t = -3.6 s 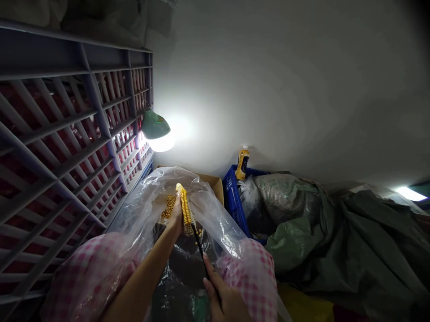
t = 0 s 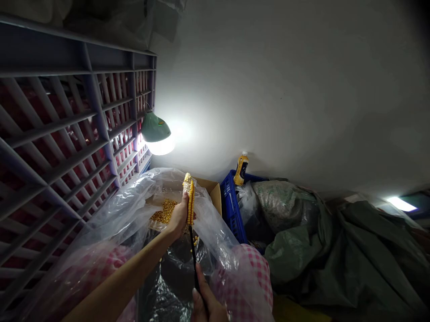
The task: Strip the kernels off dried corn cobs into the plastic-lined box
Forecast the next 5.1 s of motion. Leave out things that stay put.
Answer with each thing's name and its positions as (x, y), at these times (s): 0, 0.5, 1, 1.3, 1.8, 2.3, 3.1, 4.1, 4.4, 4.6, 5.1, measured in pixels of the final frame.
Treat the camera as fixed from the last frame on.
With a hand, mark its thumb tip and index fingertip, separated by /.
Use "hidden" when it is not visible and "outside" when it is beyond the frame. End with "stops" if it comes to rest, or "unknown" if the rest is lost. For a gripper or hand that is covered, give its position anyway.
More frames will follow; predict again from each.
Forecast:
dried corn cob: (189, 199) (188, 201) (189, 202) (190, 204) (187, 202) (187, 203) (188, 203) (187, 204) (187, 206) (187, 207) (185, 202)
orange-handled screwdriver: (196, 270) (194, 274) (195, 274) (197, 273) (197, 272) (196, 270) (194, 267) (195, 265) (202, 271) (204, 268) (202, 264)

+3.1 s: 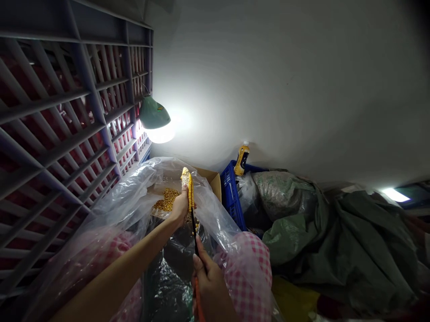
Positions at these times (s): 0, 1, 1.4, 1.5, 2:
orange-handled screwdriver: (196, 250) (197, 248) (204, 254) (205, 251) (204, 247)
right hand: (193, 253)/(196, 239) (193, 251)/(195, 236) (207, 243)/(200, 232) (204, 242)/(202, 231) (203, 242)/(200, 229)

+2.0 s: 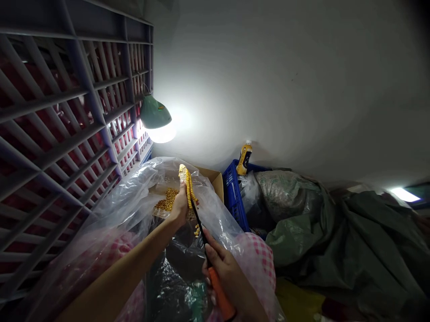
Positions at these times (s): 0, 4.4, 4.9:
dried corn cob: (187, 191) (196, 195) (196, 195)
left hand: (184, 182)/(195, 195) (198, 191)/(200, 208) (196, 188)/(201, 205)

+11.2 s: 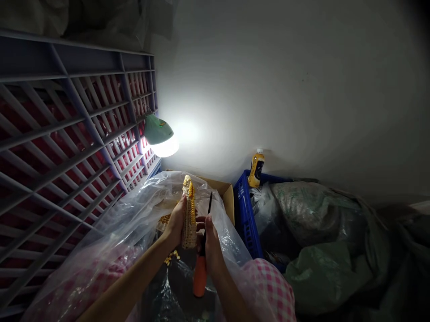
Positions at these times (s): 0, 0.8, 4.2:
dried corn cob: (189, 212) (185, 224) (194, 238)
orange-handled screwdriver: hidden (197, 238) (204, 232)

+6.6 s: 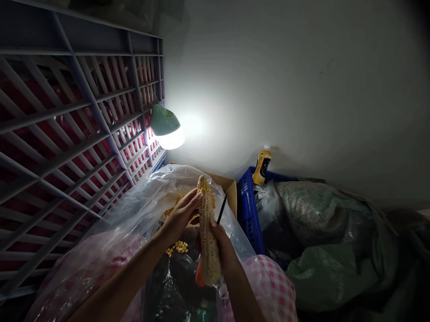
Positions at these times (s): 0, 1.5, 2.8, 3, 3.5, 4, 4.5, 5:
dried corn cob: (208, 230) (202, 236) (195, 237) (195, 239) (192, 238) (199, 236) stops
orange-handled screwdriver: (213, 237) (206, 244) (203, 240) stops
left hand: (204, 195)/(208, 191) (198, 196)/(208, 204) (193, 203)/(201, 203) (193, 206)/(197, 206) (194, 204)/(197, 206) (194, 203)/(202, 200) (195, 209)/(196, 204) (193, 203)/(194, 205)
right hand: (210, 219)/(197, 225) (194, 231)/(193, 236) (186, 232)/(185, 231) (186, 232)/(186, 230) (183, 233)/(183, 233) (191, 229)/(190, 234) (192, 231)/(188, 237) (191, 231)/(187, 239)

